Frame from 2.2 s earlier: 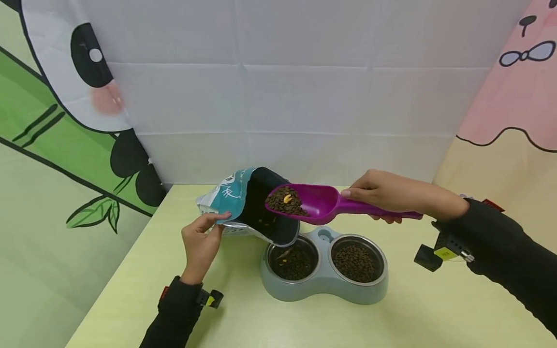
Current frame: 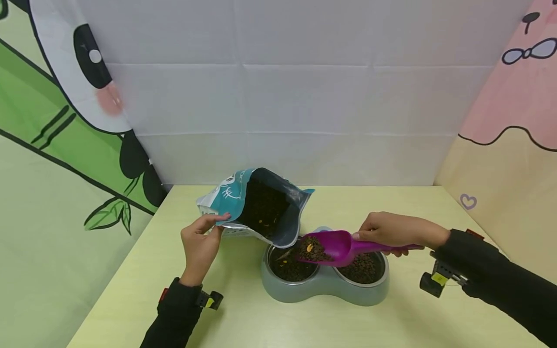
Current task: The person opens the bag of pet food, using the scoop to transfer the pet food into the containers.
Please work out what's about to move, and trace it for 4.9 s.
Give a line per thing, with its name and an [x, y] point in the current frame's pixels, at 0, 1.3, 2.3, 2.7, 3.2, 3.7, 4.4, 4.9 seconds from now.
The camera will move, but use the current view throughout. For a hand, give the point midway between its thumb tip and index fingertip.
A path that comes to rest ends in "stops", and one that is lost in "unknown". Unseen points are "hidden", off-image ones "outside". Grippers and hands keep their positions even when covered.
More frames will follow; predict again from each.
teal and white pet food bag: [252, 207] [259, 198] stops
purple plastic scoop: [343, 246] [345, 232] [347, 226] [350, 222] [349, 223] [347, 224] [372, 215] [399, 219]
left hand: [218, 218] [226, 210] stops
right hand: [352, 244] [352, 227] [358, 222] [357, 217] [355, 217] [355, 219] [385, 212] [405, 212]

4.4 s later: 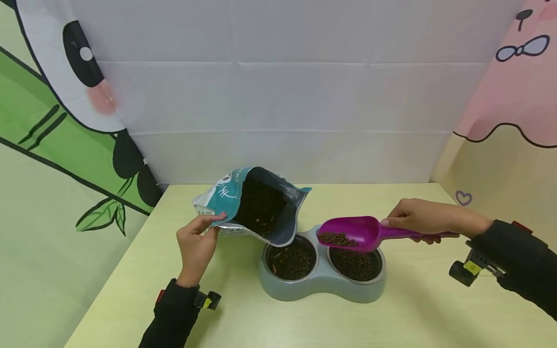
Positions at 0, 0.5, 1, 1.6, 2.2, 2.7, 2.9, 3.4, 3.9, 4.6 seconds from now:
teal and white pet food bag: [249, 206] [248, 205] [248, 205] [248, 205] [250, 204] [247, 199] [248, 193] [243, 183] [244, 169] [241, 166]
purple plastic scoop: [366, 233] [394, 240] [386, 239] [385, 234] [384, 225] [389, 221] [393, 220] [395, 218] [397, 207] [393, 215]
left hand: [215, 217] [214, 218] [215, 217] [215, 217] [215, 216] [211, 207] [209, 200] [203, 181] [203, 161] [199, 153]
right hand: [379, 231] [402, 232] [392, 232] [390, 230] [395, 227] [401, 228] [404, 228] [405, 228] [402, 219] [398, 231]

